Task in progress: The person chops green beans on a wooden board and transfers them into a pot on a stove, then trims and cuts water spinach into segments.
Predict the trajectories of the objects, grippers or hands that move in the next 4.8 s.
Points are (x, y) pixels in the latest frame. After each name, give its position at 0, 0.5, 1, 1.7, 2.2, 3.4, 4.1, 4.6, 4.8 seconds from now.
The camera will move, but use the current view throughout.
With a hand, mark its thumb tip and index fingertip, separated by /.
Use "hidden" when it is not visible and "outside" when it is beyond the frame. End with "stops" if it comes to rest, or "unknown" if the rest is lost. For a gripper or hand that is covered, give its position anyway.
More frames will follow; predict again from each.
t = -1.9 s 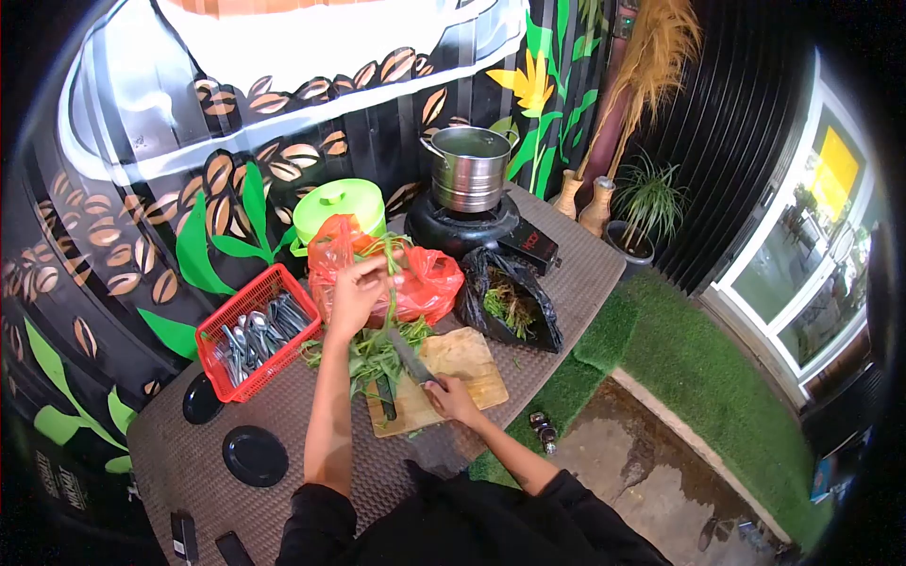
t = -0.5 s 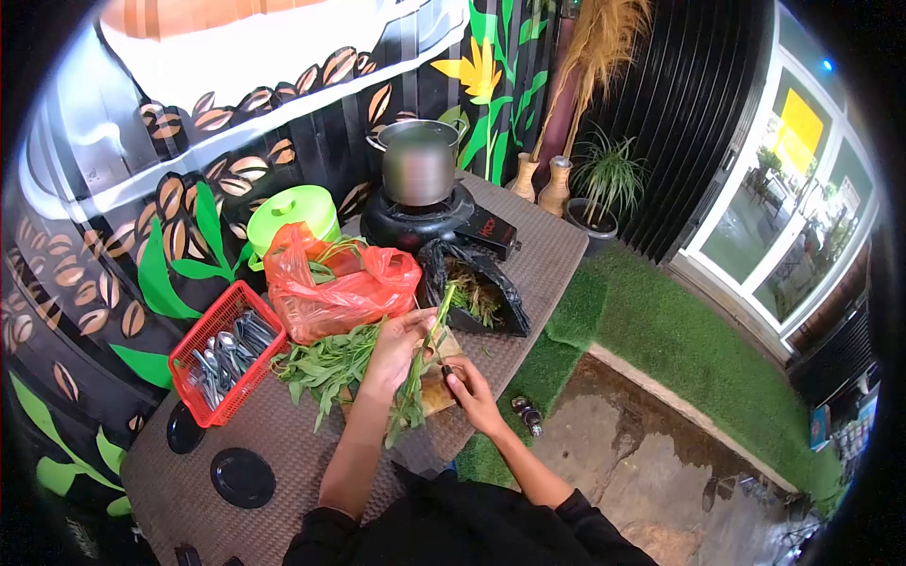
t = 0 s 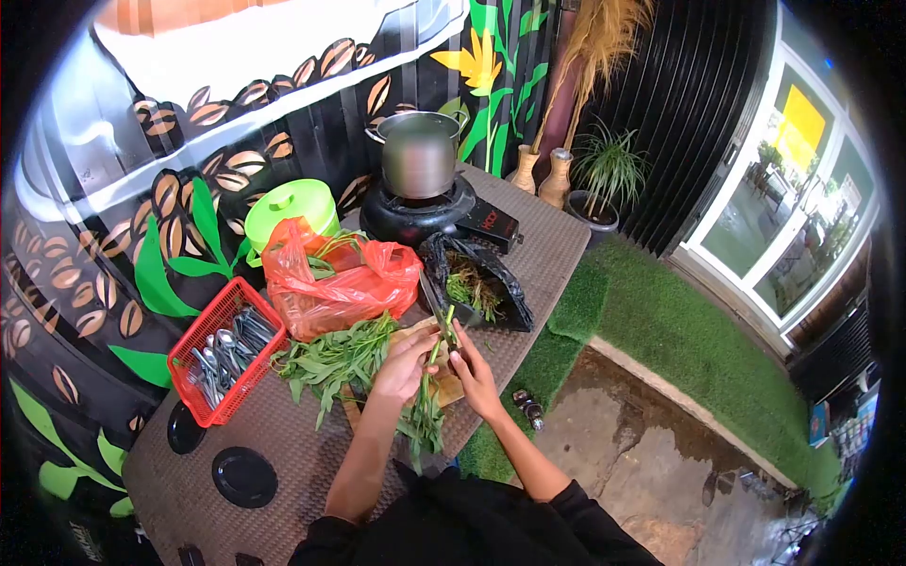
kitchen knife with black handle: (449, 337) (430, 325) (427, 345) (440, 374) (430, 347) (432, 345) (419, 351) (429, 340) (429, 351)
leafy water spinach stalk: (429, 379) (422, 389) (338, 368) (395, 383) (409, 392) (420, 389) (418, 388) (394, 398) (403, 387)
left hand: (432, 333)/(440, 323) (425, 339)/(424, 326) (375, 325)/(374, 314) (415, 341)/(415, 333) (417, 336)/(416, 325) (421, 346)/(425, 338) (418, 352)/(422, 344) (410, 353)/(413, 347) (407, 345)/(406, 337)
right hand: (455, 352)/(458, 326) (442, 351)/(444, 328) (436, 343)/(428, 337) (448, 369)/(450, 387) (448, 359)/(437, 352) (448, 359)/(439, 343) (437, 368)/(437, 351) (440, 361)/(441, 345) (441, 357)/(436, 341)

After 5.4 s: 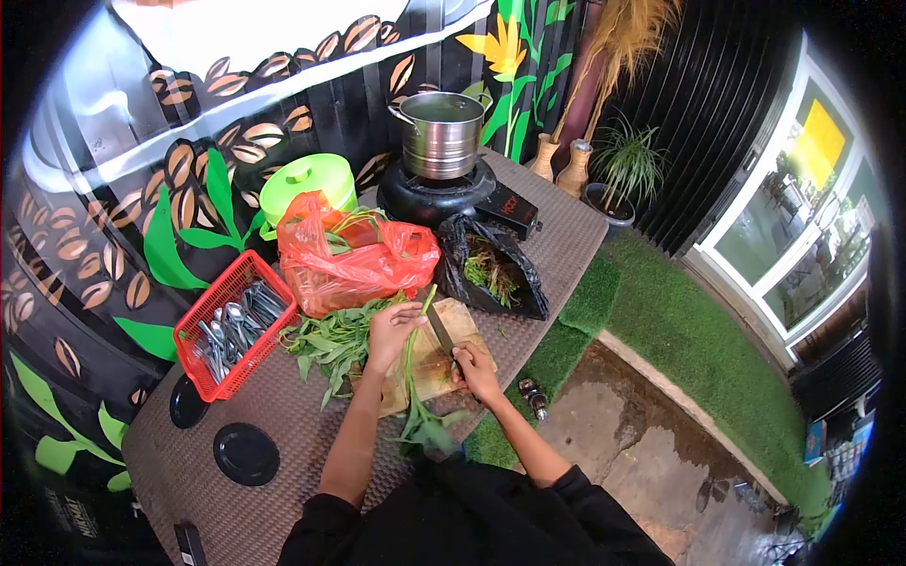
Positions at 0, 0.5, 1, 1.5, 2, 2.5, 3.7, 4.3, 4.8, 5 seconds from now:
leafy water spinach stalk: (412, 374) (412, 376) (416, 374) (423, 373) (427, 373) (417, 370) (433, 359) (418, 361) (428, 365) (428, 365)
left hand: (425, 316)/(420, 309) (423, 329)/(421, 319) (426, 333)/(426, 317) (431, 333)/(435, 321) (427, 332)/(433, 327) (408, 331)/(415, 324) (426, 327)/(421, 316) (415, 317)/(404, 304) (415, 319)/(407, 302) (416, 325)/(407, 307)
right hand: (456, 347)/(451, 344) (455, 347)/(452, 347) (461, 345)/(451, 340) (451, 353)/(447, 335) (445, 355)/(447, 331) (453, 341)/(445, 359) (448, 350)/(451, 334) (461, 339)/(457, 360) (448, 359)/(439, 358) (447, 358)/(437, 345)

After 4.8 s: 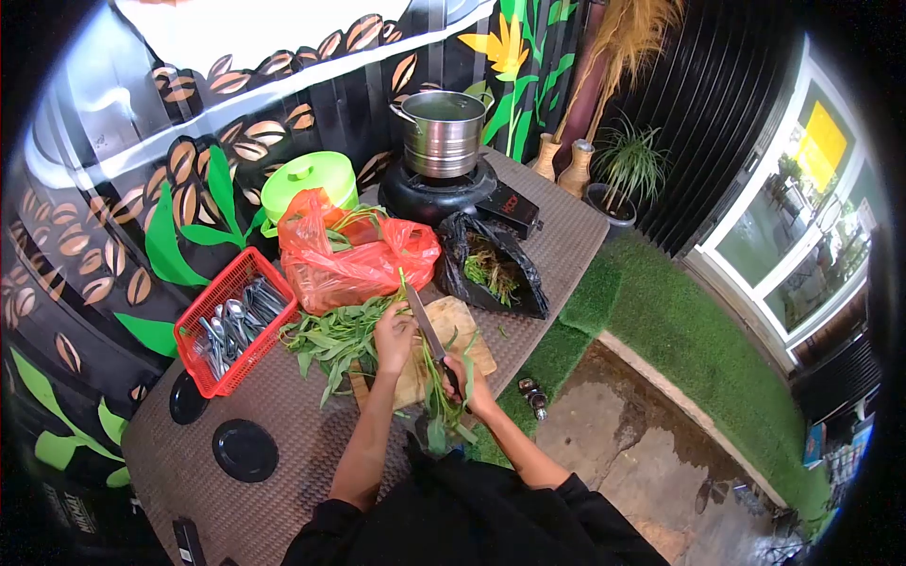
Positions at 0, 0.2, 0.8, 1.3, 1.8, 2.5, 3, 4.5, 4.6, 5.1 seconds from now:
kitchen knife with black handle: (430, 337) (429, 333) (425, 337) (437, 340) (443, 331) (444, 331) (446, 325) (456, 335) (459, 336) (435, 348)
leafy water spinach stalk: (428, 362) (427, 363) (425, 369) (407, 359) (423, 348) (438, 346) (445, 332) (415, 349) (417, 347) (427, 356)
left hand: (414, 317)/(407, 300) (415, 323)/(407, 305) (413, 324)/(407, 316) (393, 309)/(387, 307) (419, 297)/(412, 292) (434, 302)/(439, 298) (441, 327)/(448, 317) (418, 331)/(408, 323) (418, 333)/(408, 324) (431, 336)/(425, 327)
right hand: (447, 356)/(439, 356) (446, 356)/(436, 343) (439, 356)/(440, 340) (448, 340)/(431, 355) (462, 347)/(454, 343) (458, 351)/(453, 334) (457, 348)/(456, 324) (467, 344)/(457, 348) (472, 353)/(462, 349) (448, 369)/(451, 348)

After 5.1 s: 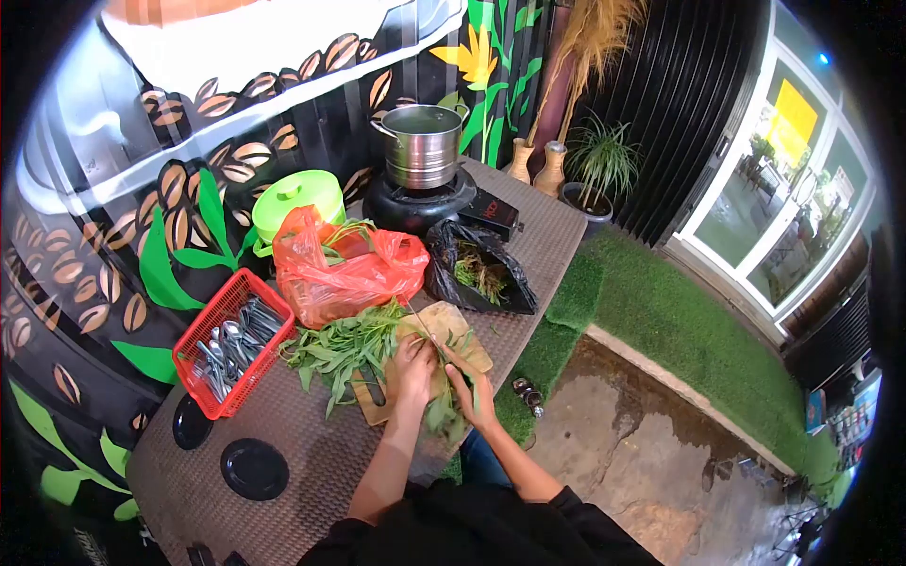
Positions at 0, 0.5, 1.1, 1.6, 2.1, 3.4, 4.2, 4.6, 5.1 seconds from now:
kitchen knife with black handle: (436, 347) (433, 364) (435, 357) (441, 351) (428, 354) (504, 314) (443, 353) (447, 369) (430, 357)
leafy water spinach stalk: (428, 357) (411, 351) (421, 349) (427, 353) (410, 341) (417, 342) (428, 347) (421, 351) (421, 355)
left hand: (429, 337)/(422, 330) (404, 331)/(401, 327) (421, 336)/(411, 330) (429, 343)/(424, 336) (423, 350)/(405, 333) (425, 345)/(398, 315) (433, 352)/(415, 321) (426, 358)/(427, 343) (426, 355)/(427, 342)
right hand: (450, 365)/(451, 345) (438, 348)/(448, 370) (455, 373)/(444, 380) (456, 368)/(453, 375) (439, 367)/(447, 365) (507, 338)/(501, 335) (461, 366)/(456, 361) (448, 380)/(445, 365) (442, 376)/(441, 356)

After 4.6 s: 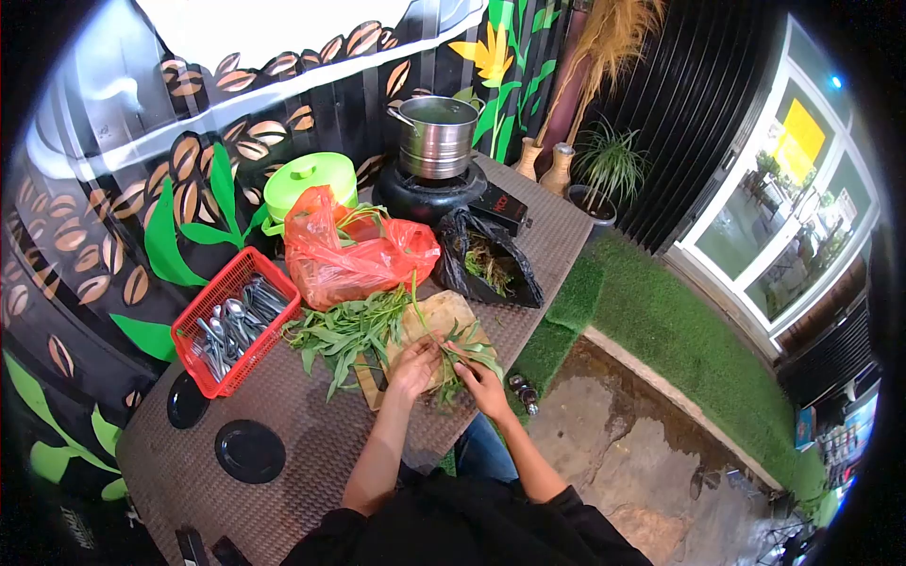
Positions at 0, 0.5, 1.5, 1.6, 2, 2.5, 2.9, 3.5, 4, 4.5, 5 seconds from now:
kitchen knife with black handle: (456, 355) (440, 342) (447, 334) (456, 328) (441, 346) (433, 344) (430, 341) (430, 325) (452, 321) (460, 320) (447, 337)
leafy water spinach stalk: (429, 337) (429, 341) (418, 330) (421, 328) (429, 328) (432, 329) (429, 321) stops
left hand: (433, 343)/(435, 330) (433, 341)/(435, 328) (422, 328)/(415, 322) (427, 328)/(419, 321) (431, 333)/(428, 324) (433, 342)/(434, 325) (432, 331)/(434, 317) (433, 328)/(434, 316) (424, 324)/(422, 319) (435, 323)/(429, 308) (424, 323)/(420, 304)
right hand: (456, 365)/(453, 351) (451, 361)/(451, 341) (461, 337)/(456, 348) (469, 331)/(462, 337) (455, 359)/(456, 344) (448, 368)/(450, 342) (454, 365)/(448, 333) (448, 357)/(448, 328) (464, 316)/(464, 339) (476, 330)/(468, 341) (466, 349)/(454, 347)

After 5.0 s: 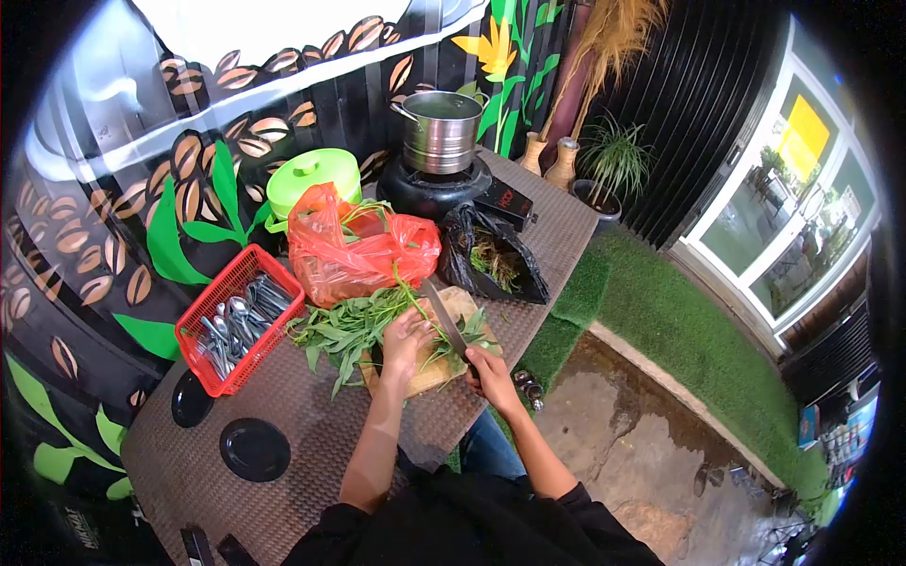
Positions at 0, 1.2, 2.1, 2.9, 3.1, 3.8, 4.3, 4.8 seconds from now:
kitchen knife with black handle: (453, 334) (444, 335) (460, 315) (452, 347) (451, 346) (435, 327) (456, 324) (446, 323)
left hand: (429, 320)/(426, 301) (435, 326)/(430, 306) (426, 321)/(410, 303) (432, 322)/(413, 304) (432, 323)/(415, 305) (428, 326)/(421, 318) stops
right hand: (472, 346)/(460, 345) (454, 353)/(459, 348) (472, 322)/(466, 334) (460, 352)/(459, 341) (458, 352)/(457, 340) (446, 344)/(452, 337) (461, 324)/(464, 343) (451, 333)/(447, 322)

